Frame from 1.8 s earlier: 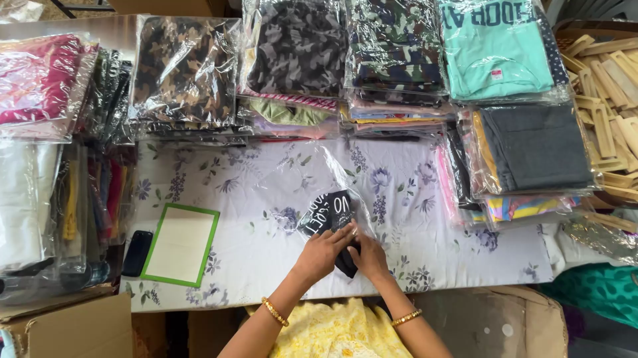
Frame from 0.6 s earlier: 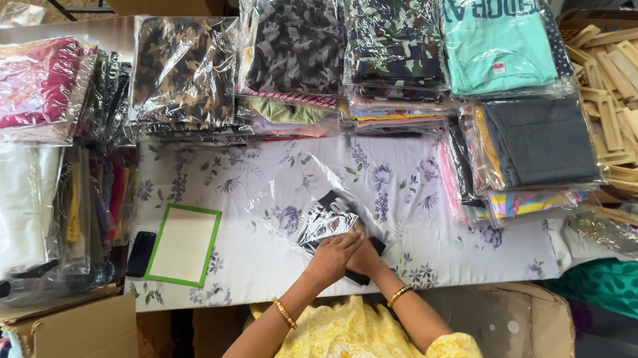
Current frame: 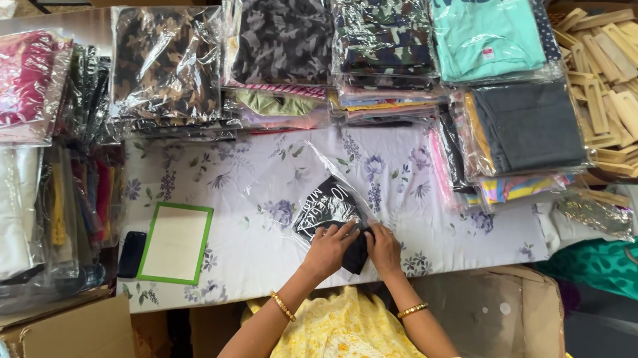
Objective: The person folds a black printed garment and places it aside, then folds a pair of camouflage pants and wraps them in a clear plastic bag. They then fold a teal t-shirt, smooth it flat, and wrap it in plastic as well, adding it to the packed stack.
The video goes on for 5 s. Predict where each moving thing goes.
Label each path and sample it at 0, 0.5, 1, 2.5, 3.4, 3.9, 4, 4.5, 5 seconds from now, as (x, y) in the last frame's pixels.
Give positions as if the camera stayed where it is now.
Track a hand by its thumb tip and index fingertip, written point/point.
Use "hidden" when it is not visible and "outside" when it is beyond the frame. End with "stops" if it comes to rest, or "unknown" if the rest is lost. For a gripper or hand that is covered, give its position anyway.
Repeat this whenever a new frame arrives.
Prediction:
black printed t-shirt: (335, 221) (340, 218) (339, 220) (301, 189) (298, 189) (303, 192) (303, 192) (298, 192) (292, 198)
clear plastic bag: (309, 197) (314, 190) (307, 194) (310, 196) (308, 196) (311, 202) (311, 201) (305, 198) (296, 201)
left hand: (337, 251)/(356, 230) (346, 294)/(362, 270) (336, 275)/(347, 255) (326, 270)/(348, 239) (315, 281)/(326, 248) (306, 278)/(316, 253) (306, 270)/(309, 249) (290, 246)/(274, 233) (273, 249)/(257, 230)
right hand: (368, 232)/(370, 223) (382, 219)/(384, 213) (355, 253)/(357, 246) (287, 217)/(286, 191) (295, 198)/(290, 170) (345, 228)/(343, 205) (358, 238)/(358, 218) (362, 212)/(368, 195) (346, 223)/(345, 206)

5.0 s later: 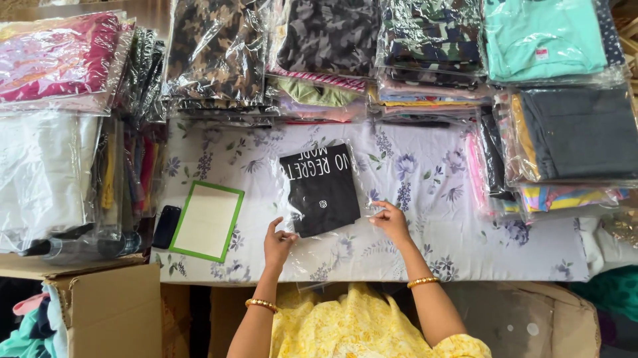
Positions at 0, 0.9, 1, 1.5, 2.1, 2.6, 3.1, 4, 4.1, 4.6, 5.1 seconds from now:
black printed t-shirt: (320, 190) (324, 196) (327, 209) (325, 211) (325, 211) (325, 211) (325, 211) (327, 216) (327, 216) (322, 216) (322, 218)
clear plastic bag: (323, 194) (326, 198) (328, 213) (325, 211) (325, 211) (325, 211) (325, 211) (327, 217) stops
left hand: (296, 238)/(282, 218) (284, 242)/(292, 234) (282, 258)/(293, 248) (327, 221)/(319, 199) (325, 221)/(319, 200) (326, 205)/(321, 183) (326, 201)/(318, 180) (292, 229)/(283, 227) (294, 229)/(284, 227) (290, 236)/(286, 238) (292, 244)/(289, 238)
right hand: (370, 221)/(372, 203) (383, 226)/(380, 226) (385, 245)/(378, 241) (331, 224)/(333, 200) (330, 223)/(332, 200) (331, 204)/(336, 178) (331, 200)/(335, 177) (370, 212)/(365, 207) (372, 215)/(366, 209) (368, 218)/(368, 204) (367, 214)/(370, 202)

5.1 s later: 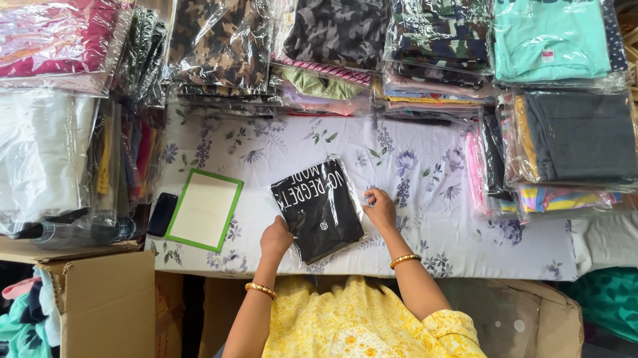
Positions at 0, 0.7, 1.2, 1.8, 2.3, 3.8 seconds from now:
black printed t-shirt: (318, 210) (327, 197) (329, 199) (327, 203) (385, 187) outside
clear plastic bag: (319, 210) (327, 197) (329, 200) (327, 203) (385, 184) outside
left hand: (287, 235)/(284, 228) (291, 212)/(289, 196) (288, 215)/(283, 203) (289, 214)/(280, 200) (336, 196)/(329, 175) (551, 147)/(548, 123)
right hand: (363, 207)/(367, 195) (362, 205)/(367, 206) (365, 207)/(368, 198) (367, 205)/(369, 201) (424, 200)/(428, 195) (588, 187)/(600, 190)

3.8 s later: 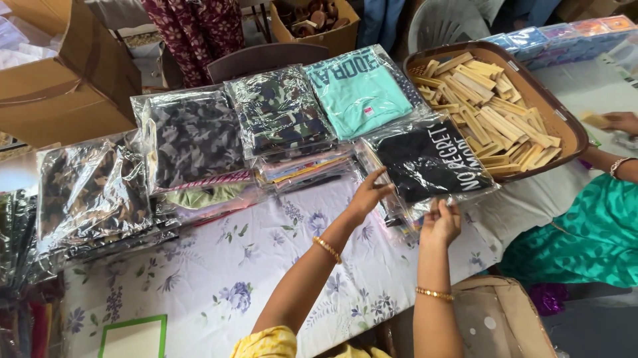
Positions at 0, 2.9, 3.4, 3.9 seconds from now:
black printed t-shirt: (427, 159) (401, 171) stops
clear plastic bag: (428, 163) (401, 173) stops
right hand: (443, 203)/(454, 201) (269, 317)/(264, 297) (280, 306)/(274, 301) (276, 294)/(271, 285)

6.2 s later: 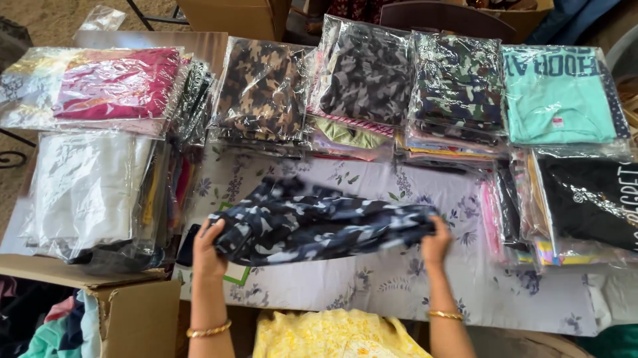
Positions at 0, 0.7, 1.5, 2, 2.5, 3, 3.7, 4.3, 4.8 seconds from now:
blue camouflage pants: (319, 227) (357, 197) (350, 226) (361, 230) (350, 230) (351, 236) (349, 234) (350, 237) (352, 241)
left hand: (221, 222)/(223, 214) (224, 207)/(223, 198) (248, 261)/(244, 246) (261, 200)/(246, 195) (293, 216)/(298, 210) (281, 209)/(267, 193) (268, 208)/(253, 192) (267, 188)/(268, 175) (255, 250)/(262, 240)
right hand: (430, 230)/(430, 217) (516, 200)/(523, 197) (435, 255)/(431, 251) (404, 283)/(419, 267) (403, 284)/(420, 266) (411, 282)/(425, 266) (464, 243)/(471, 239) (421, 223)/(424, 210) (452, 254)/(447, 249)

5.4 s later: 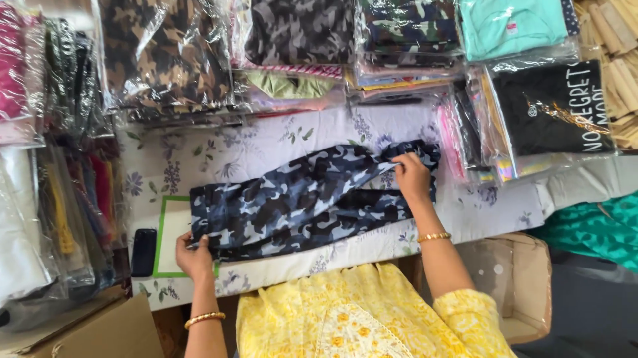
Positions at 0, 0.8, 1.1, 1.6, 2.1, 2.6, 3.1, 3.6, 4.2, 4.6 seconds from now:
blue camouflage pants: (309, 204) (312, 220) (310, 217) (305, 199) (294, 203) (293, 202) (296, 203) (290, 202) (285, 176) (289, 199)
left hand: (208, 237)/(194, 234) (224, 251)/(209, 255) (231, 250)/(202, 251) (196, 199)/(193, 197) (189, 235)/(187, 236) (175, 238)/(170, 237) (176, 240)/(171, 240) (160, 237)/(152, 233) (123, 216)/(99, 210) (173, 228)/(150, 224)
right hand: (398, 169)/(394, 164) (410, 226)/(434, 226) (413, 219)/(422, 219) (450, 179)/(452, 184) (400, 207)/(402, 213) (430, 176)/(436, 176) (423, 198)/(425, 203) (456, 175)/(456, 178) (455, 183)/(472, 180) (437, 197)/(450, 196)

